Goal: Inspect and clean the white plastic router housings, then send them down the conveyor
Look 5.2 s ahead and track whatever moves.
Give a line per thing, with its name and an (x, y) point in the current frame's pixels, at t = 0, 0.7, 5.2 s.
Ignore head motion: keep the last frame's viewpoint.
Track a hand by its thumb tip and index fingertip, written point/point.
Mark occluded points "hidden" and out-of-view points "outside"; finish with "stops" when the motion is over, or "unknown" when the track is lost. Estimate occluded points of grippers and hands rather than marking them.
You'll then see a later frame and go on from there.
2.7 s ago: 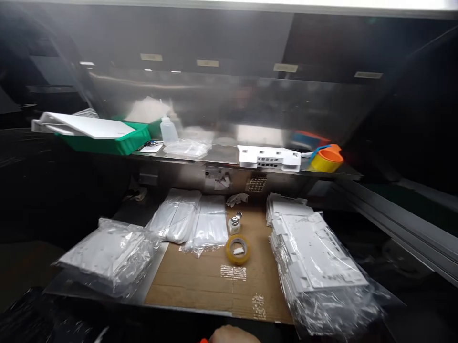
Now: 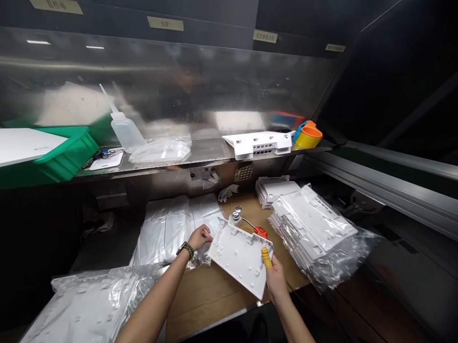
right hand: (262, 251)/(256, 248) (255, 265)/(253, 248) unknown

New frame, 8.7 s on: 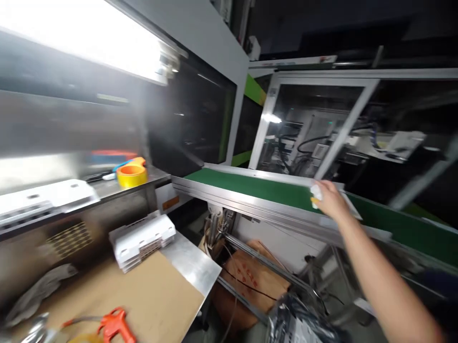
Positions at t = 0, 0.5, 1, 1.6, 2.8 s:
white plastic router housing: (335, 199) (274, 236) (120, 330) hidden hidden

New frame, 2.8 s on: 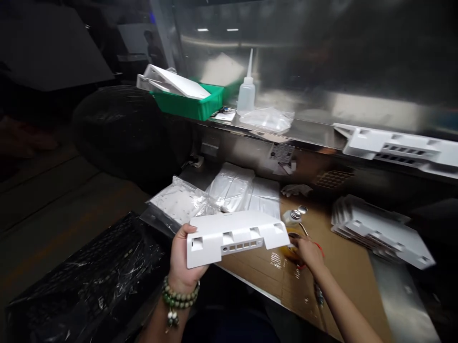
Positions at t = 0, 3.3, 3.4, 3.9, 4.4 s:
white plastic router housing: (236, 236) (234, 259) (235, 258) (238, 248) (239, 242)
small white wipe: hidden (294, 227) (294, 230) (307, 220) (264, 253)
left hand: (200, 228)/(213, 212) (203, 279)/(201, 239) (204, 278)/(199, 239) (200, 267)/(204, 233) (207, 261)/(207, 229)

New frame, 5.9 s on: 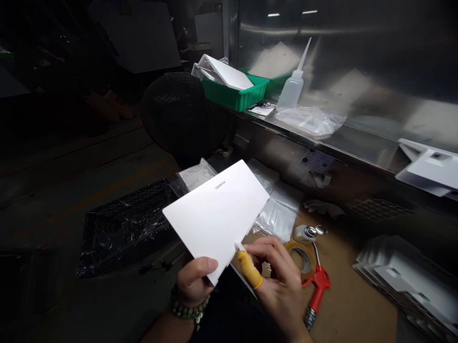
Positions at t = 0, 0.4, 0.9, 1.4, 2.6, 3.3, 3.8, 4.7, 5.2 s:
white plastic router housing: (217, 215) (215, 216) (215, 220) (213, 221) (212, 222) (214, 220) (234, 230) (227, 224) (241, 225)
small white wipe: (239, 247) (237, 251) (236, 254) (234, 256) (239, 291) (218, 303) (253, 276) (205, 256) (313, 229)
left hand: (212, 258)/(206, 212) (213, 261)/(207, 217) (215, 265)/(209, 221) (212, 267)/(207, 221) (182, 256)/(185, 208) (187, 257)/(187, 210) (201, 222)/(214, 210) (208, 223)/(224, 212) (176, 227)/(197, 207)
right hand: (245, 257)/(243, 252) (243, 260)/(240, 255) (244, 262)/(240, 258) (242, 264)/(238, 259) (237, 307)/(234, 290) (225, 323)/(220, 307) (263, 281)/(252, 276) (217, 267)/(210, 255) (311, 234)/(312, 228)

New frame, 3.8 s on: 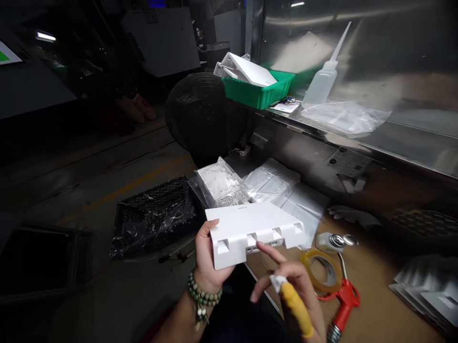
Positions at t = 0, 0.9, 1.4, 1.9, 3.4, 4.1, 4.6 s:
white plastic router housing: (254, 231) (247, 224) (261, 226) (257, 239) (291, 253) (263, 222) (263, 224)
small white wipe: (277, 282) (227, 254) (348, 239) (332, 231) (409, 297) (256, 261) (237, 264)
left hand: (221, 220)/(233, 209) (228, 222)/(244, 212) (197, 223)/(217, 205) unknown
right hand: (288, 289)/(276, 282) (239, 267)/(231, 254) (346, 244)/(346, 238) (336, 232)/(318, 222) (428, 301)/(397, 281) (269, 270)/(262, 259) (249, 274)/(242, 266)

